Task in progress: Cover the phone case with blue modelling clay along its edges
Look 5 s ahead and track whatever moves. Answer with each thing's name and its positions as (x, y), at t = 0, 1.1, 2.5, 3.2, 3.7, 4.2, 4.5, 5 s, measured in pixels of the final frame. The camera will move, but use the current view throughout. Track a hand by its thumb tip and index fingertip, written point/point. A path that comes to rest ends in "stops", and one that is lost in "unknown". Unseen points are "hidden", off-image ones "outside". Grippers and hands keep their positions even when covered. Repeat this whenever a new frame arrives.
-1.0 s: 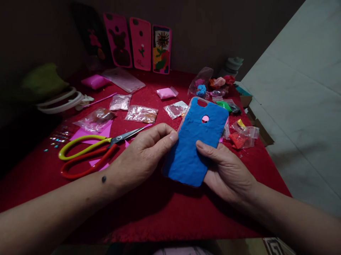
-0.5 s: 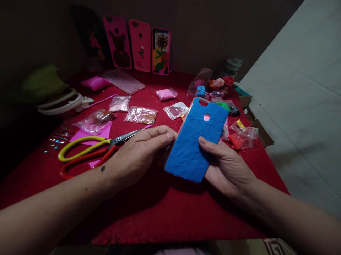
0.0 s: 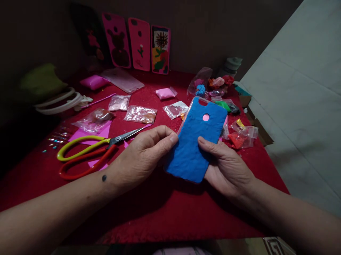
phone case covered in blue clay: (196, 140) (198, 137) (196, 138) (201, 134) (200, 134) (200, 136) (200, 134) (193, 139)
left hand: (183, 137)/(177, 147) (181, 138)/(176, 149) (181, 139)/(179, 147) (181, 143)/(181, 152) (182, 144)/(184, 149) (183, 150)/(179, 136) (184, 152)/(182, 140) (179, 138)/(178, 145)
right hand: (195, 135)/(190, 123) (196, 132)/(192, 120) (195, 132)/(190, 121) (199, 127)/(198, 123) (200, 125)/(198, 122) (200, 125)/(193, 121) (200, 125)/(194, 119) (192, 134)/(185, 129)

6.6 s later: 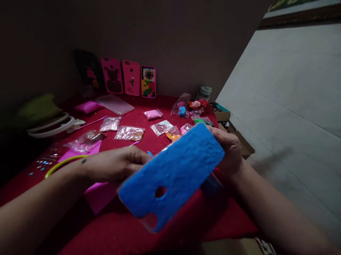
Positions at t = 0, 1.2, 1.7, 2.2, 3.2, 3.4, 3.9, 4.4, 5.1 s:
phone case covered in blue clay: (173, 177) (168, 206) (163, 195) (156, 197) (148, 214) (148, 213) (148, 214) (147, 214) (152, 201)
right hand: (207, 130)/(205, 136) (171, 153)/(175, 168) (173, 152)/(175, 156) (171, 151)/(171, 158) (167, 166)/(172, 170) (168, 164)/(172, 169) (169, 165)/(172, 173) (170, 164)/(172, 173) (168, 157)/(176, 163)

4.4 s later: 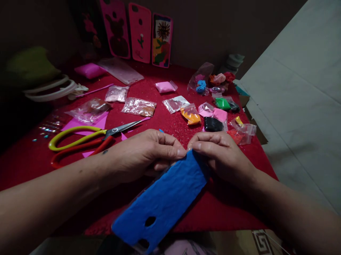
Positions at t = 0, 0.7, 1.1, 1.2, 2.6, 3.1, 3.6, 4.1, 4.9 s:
phone case covered in blue clay: (163, 201) (168, 188) (166, 188) (164, 186) (162, 174) (164, 168) (163, 169) (171, 149) (174, 139)
left hand: (193, 151)/(179, 161) (186, 145)/(177, 156) (188, 147)/(177, 155) (188, 145)/(177, 155) (180, 142)/(177, 151) (180, 138)/(174, 148) (183, 143)/(172, 150) (169, 123)/(170, 131) (169, 124)/(161, 128)
right hand: (189, 146)/(191, 157) (191, 138)/(199, 146) (189, 138)/(196, 145) (190, 138)/(197, 145) (195, 131)/(200, 139) (198, 126)/(203, 137) (196, 127)/(201, 137) (201, 117)/(203, 127) (210, 114)/(209, 121)

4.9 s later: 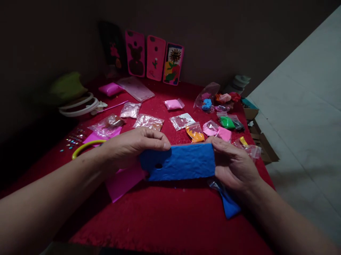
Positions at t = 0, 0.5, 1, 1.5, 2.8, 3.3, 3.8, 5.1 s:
phone case covered in blue clay: (178, 162) (175, 197) (186, 146) (184, 145) (188, 147) (187, 146) (187, 146) (191, 160)
left hand: (175, 148)/(168, 151) (174, 171)/(172, 169) (157, 110)/(169, 129) (169, 127)/(170, 132) (173, 132)/(168, 145) (171, 132)/(168, 145) (171, 131)/(169, 145) (177, 141)/(174, 155)
right hand: (213, 141)/(212, 146) (180, 171)/(180, 173) (203, 135)/(204, 141) (207, 137)/(204, 141) (207, 128)/(193, 132) (203, 128)/(189, 129) (201, 134)/(201, 134) (215, 123)/(210, 135)

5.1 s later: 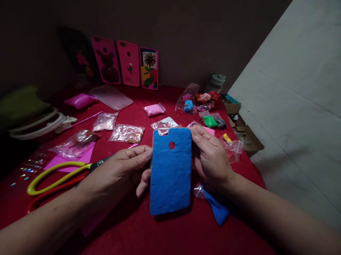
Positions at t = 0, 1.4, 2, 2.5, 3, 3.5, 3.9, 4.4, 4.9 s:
right hand: (191, 127)/(189, 140) (186, 130)/(189, 139) (190, 127)/(189, 138) (187, 131)/(186, 138) (185, 131)/(186, 138) (193, 126)/(192, 140) (190, 127)/(188, 138) (193, 124)/(190, 137) (186, 133)/(178, 132)

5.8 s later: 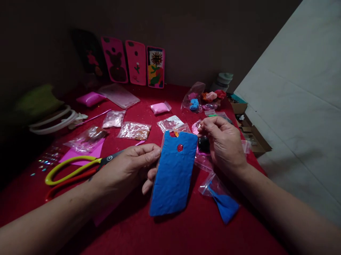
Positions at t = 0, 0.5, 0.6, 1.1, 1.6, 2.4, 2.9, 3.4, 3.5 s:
phone case covered in blue clay: (174, 173) (171, 167) (172, 166) (179, 174) (176, 193) (177, 180) stops
small zip bag of blue clay: (221, 200) (221, 200) (221, 200) (221, 200) (221, 200) (228, 205) (201, 238) outside outside
left hand: (164, 151)/(157, 167) (160, 147)/(155, 162) (160, 147)/(154, 162) (165, 156)/(162, 166) (167, 171)/(162, 175) (179, 181)/(180, 176) (195, 230)/(195, 241) (195, 247)/outside (191, 249)/(192, 250)
right hand: (202, 120)/(202, 126) (189, 129)/(190, 136) (188, 129)/(193, 137) (195, 146)/(194, 149) (228, 166)/(223, 161) (228, 210)/(223, 192) (207, 243)/(201, 214) outside/(202, 232) outside/(204, 239)

